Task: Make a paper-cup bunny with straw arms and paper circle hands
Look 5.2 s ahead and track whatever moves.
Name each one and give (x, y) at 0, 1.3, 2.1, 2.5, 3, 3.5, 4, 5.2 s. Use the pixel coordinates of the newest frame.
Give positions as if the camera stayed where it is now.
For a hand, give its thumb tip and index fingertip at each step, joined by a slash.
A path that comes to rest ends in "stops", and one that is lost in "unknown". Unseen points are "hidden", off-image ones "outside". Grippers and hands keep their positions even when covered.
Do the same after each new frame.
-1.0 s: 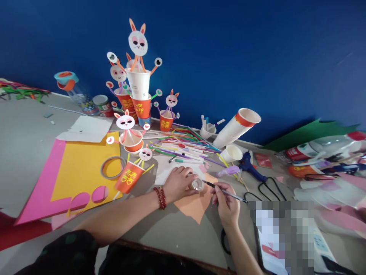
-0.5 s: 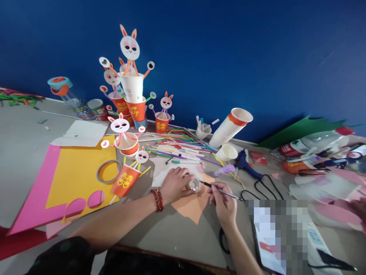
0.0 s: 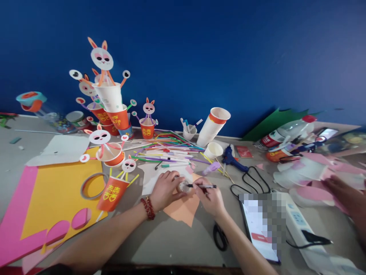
small clear tape roll: (185, 186) (182, 185) (184, 186) (184, 186) (181, 180) (180, 175) (189, 179) (192, 179)
black pen: (201, 186) (188, 188) (188, 179) (195, 180) (224, 196) (218, 195) (217, 194) (224, 192)
left hand: (184, 193)/(185, 180) (181, 191)/(184, 181) (186, 194)/(185, 180) (184, 192)/(185, 180) (182, 184)/(182, 174) (181, 180)/(179, 167) (193, 186)/(194, 172) (195, 186)/(195, 172)
right hand: (196, 185)/(195, 189) (186, 185)/(185, 187) (188, 176)/(188, 183) (191, 179)/(191, 188) (217, 193)/(214, 196) (211, 192)/(208, 194) (211, 191)/(208, 192) (219, 187)/(215, 187)

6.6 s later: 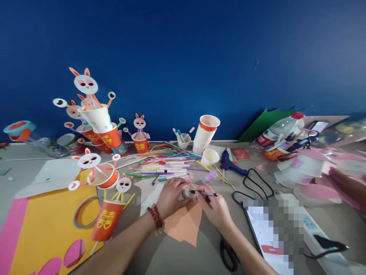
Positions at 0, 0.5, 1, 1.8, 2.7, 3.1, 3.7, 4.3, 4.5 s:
small clear tape roll: (190, 192) (188, 193) (186, 193) (187, 193) (186, 197) (181, 202) (172, 215) (177, 213) (183, 202)
black pen: (204, 193) (201, 191) (192, 190) (196, 188) (229, 216) stops
left hand: (191, 199)/(193, 186) (189, 199)/(192, 186) (190, 198)/(191, 187) (189, 199)/(192, 186) (183, 188)/(183, 177) (180, 188)/(179, 177) (174, 195)/(172, 185) (177, 196)/(175, 186) (179, 190)/(179, 178)
right hand: (198, 192)/(197, 196) (197, 191)/(194, 195) (191, 189)/(188, 189) (193, 187)/(191, 192) (232, 212)/(219, 198) (216, 222)/(207, 218) (206, 221)/(198, 222) (212, 218)/(205, 218) (216, 216)/(209, 215)

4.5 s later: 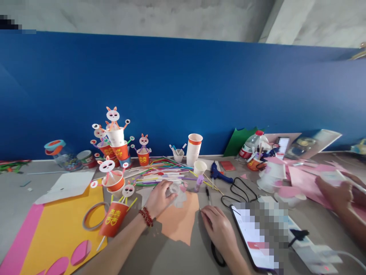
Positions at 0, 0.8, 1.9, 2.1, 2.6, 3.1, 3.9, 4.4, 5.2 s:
small clear tape roll: (174, 189) (184, 178) (184, 184) stops
black-handled scissors: (216, 251) (216, 251) (216, 251) (216, 251) (214, 236) (216, 239) (203, 229) (197, 227) (198, 227)
white paper sheet with cut edges: (152, 192) (152, 192) (162, 199) (162, 202) (161, 208) stops
left hand: (175, 194)/(174, 184) (181, 179)/(184, 171) (165, 208)/(169, 210) (163, 214)/(167, 215) (161, 223)/(166, 222) (160, 222)/(165, 223) (156, 226)/(159, 226) stops
right hand: (205, 213)/(200, 214) (208, 216)/(203, 216) (194, 214)/(187, 210) (195, 214)/(188, 211) (218, 241)/(217, 236) (222, 248)/(225, 249) (199, 230)/(209, 234) (196, 230)/(205, 231) (196, 230)/(205, 229)

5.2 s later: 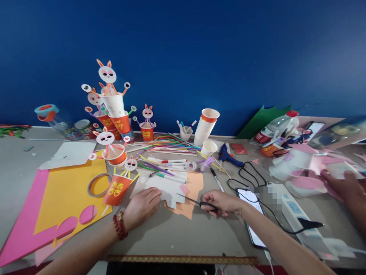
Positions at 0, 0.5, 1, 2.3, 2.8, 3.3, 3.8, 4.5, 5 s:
black-handled scissors: (200, 203) (200, 204) (205, 208) (205, 221) (205, 219) (205, 218) (204, 215) (205, 215) (211, 220)
white paper sheet with cut edges: (164, 187) (164, 188) (165, 189) (186, 193) (186, 192) (187, 191) (187, 191) (186, 190) (174, 187)
peach paper sheet: (189, 196) (189, 196) (189, 196) (175, 178) (174, 177) (175, 177) (175, 176) (174, 177) (181, 191)
left hand: (158, 201)/(161, 202) (159, 200)/(161, 202) (164, 200)/(162, 205) (194, 208)/(197, 208) (196, 209)/(198, 210) (196, 209)/(198, 211) (196, 209)/(199, 211) (192, 204)/(195, 206) (178, 190)/(180, 191)
right hand: (200, 208)/(208, 208) (199, 207)/(209, 207) (204, 211)/(214, 219) (204, 218)/(203, 232) (203, 218)/(202, 231) (202, 217)/(199, 230) (202, 213)/(198, 224) (205, 214)/(198, 224) (213, 220)/(206, 229)

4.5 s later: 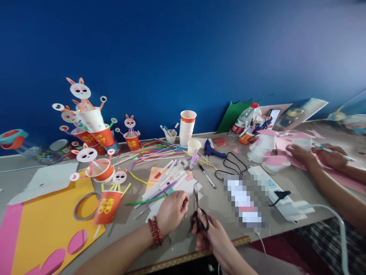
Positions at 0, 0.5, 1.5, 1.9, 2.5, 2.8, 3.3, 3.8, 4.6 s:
black-handled scissors: (198, 209) (205, 214) (208, 210) (228, 212) (200, 203) (181, 197) (179, 198) (176, 198) (177, 209)
white paper sheet with cut edges: (173, 189) (161, 188) (148, 194) stops
peach paper sheet: (165, 180) (173, 192) (171, 200) stops
small white paper cutout: hidden (198, 196) (198, 196) (198, 195) (173, 185) (161, 192) (165, 192) (166, 195) (167, 202)
left hand: (185, 202)/(188, 203) (170, 192)/(172, 192) (176, 201)/(181, 197) (197, 187)/(200, 184) (167, 184)/(172, 181) (155, 186)/(163, 185) (163, 185)/(169, 185) (161, 201)/(165, 196) (165, 211)/(168, 209)
right hand: (197, 208)/(194, 220) (204, 212)/(201, 222) (205, 212)/(208, 211) (223, 210)/(225, 210) (203, 203)/(204, 201) (190, 196)/(189, 193) (185, 200)/(186, 197) (182, 189)/(182, 191) (169, 175)/(167, 172)

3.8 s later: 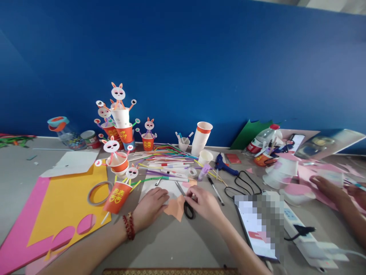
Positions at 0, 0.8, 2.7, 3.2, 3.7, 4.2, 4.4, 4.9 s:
black-handled scissors: (186, 201) (185, 211) stops
white marker with teal cap: hidden hidden (191, 189) (190, 191) (184, 198) (185, 195) stops
small white paper cutout: (172, 199) (173, 206) hidden (150, 214) (155, 220) stops
left hand: (167, 204)/(171, 200) (170, 215)/(173, 214) (159, 208)/(164, 199) (153, 238)/(159, 232) (165, 209)/(166, 198) (164, 207)/(168, 205) (112, 195)/(116, 193) (76, 161)/(75, 158)
right hand: (189, 197)/(189, 199) (177, 181)/(176, 177) (185, 194)/(187, 196) (184, 194)/(185, 199) (180, 202)/(182, 208) (180, 198)/(182, 204) stops

